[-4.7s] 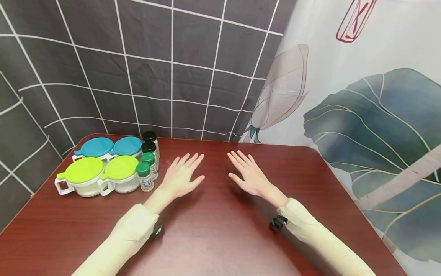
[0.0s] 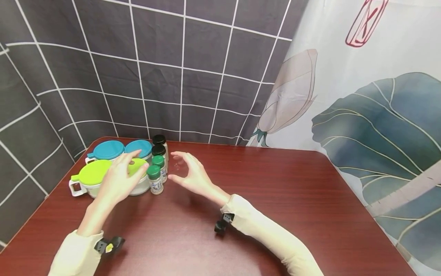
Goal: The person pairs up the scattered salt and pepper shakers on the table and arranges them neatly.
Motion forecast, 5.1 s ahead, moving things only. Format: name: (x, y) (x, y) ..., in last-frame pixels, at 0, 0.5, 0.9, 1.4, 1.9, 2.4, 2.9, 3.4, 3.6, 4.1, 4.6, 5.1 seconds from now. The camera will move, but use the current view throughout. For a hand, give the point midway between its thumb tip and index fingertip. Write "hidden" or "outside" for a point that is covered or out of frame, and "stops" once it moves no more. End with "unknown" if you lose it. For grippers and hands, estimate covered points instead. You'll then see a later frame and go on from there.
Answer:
left hand: (145, 158) (135, 158) (128, 159) (117, 157) (110, 157) (100, 159) (93, 162) (87, 167) (86, 169) (84, 173) (81, 178) (79, 185)
right hand: (172, 166) (167, 169) (163, 170) (161, 171) (159, 172) (157, 174) stops

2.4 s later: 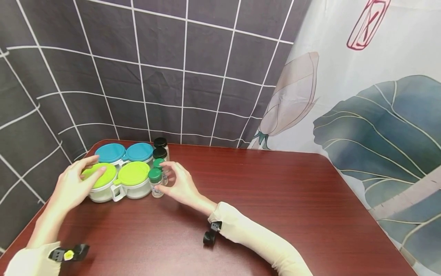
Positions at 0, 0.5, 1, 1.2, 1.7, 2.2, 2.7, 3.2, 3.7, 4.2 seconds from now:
left hand: (101, 162) (94, 165) (89, 170) (87, 172) (84, 176) (82, 181) (80, 188) (80, 193) stops

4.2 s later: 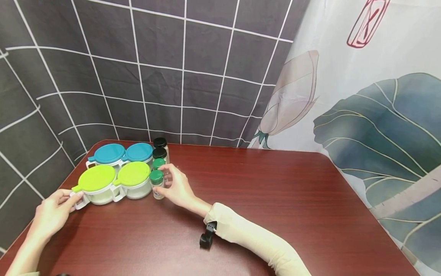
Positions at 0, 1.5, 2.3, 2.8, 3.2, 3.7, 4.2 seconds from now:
white seasoning container with lime-green lid: (98, 184) (88, 186) (84, 184) (86, 185) (92, 187) (103, 187) (116, 189)
small shaker with green cap: (158, 185) (160, 186) (163, 184) (165, 184) (167, 184) (171, 183) (175, 183)
left hand: (80, 195) (64, 198) (57, 196) (57, 197) (65, 197) (79, 200) (93, 199)
right hand: (158, 180) (160, 180) (163, 178) (165, 178) (167, 178) (171, 178) (176, 177)

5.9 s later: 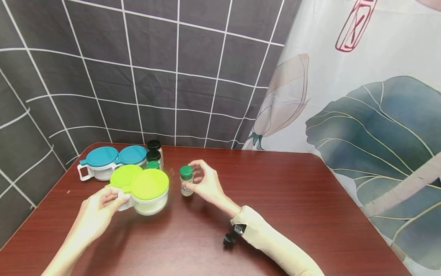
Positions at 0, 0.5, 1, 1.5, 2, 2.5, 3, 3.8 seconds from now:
white seasoning container with lime-green lid: (150, 192) (156, 189) (164, 187) (169, 184) (174, 180) (179, 176) (184, 173) (189, 169)
small shaker with green cap: (187, 181) (192, 179) (196, 178) (201, 177) (207, 176) (209, 174) (211, 172) (212, 167)
left hand: (129, 196) (137, 194) (146, 192) (153, 189) (160, 186) (164, 182) (169, 179) (177, 174)
right hand: (188, 175) (193, 174) (197, 172) (203, 172) (209, 170) (211, 169) (213, 166) (214, 162)

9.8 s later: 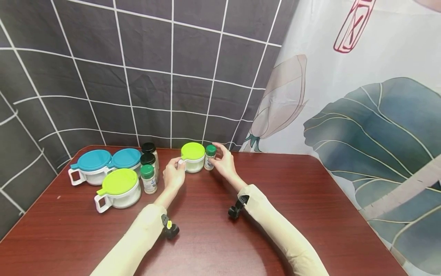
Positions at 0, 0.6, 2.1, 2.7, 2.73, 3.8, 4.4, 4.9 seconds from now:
left hand: (184, 160) (182, 160) (177, 155) (164, 154) (163, 154) (143, 155) (133, 155) (122, 155)
right hand: (213, 152) (214, 152) (205, 150) (196, 150) (195, 150) (180, 151) (173, 153) (168, 154)

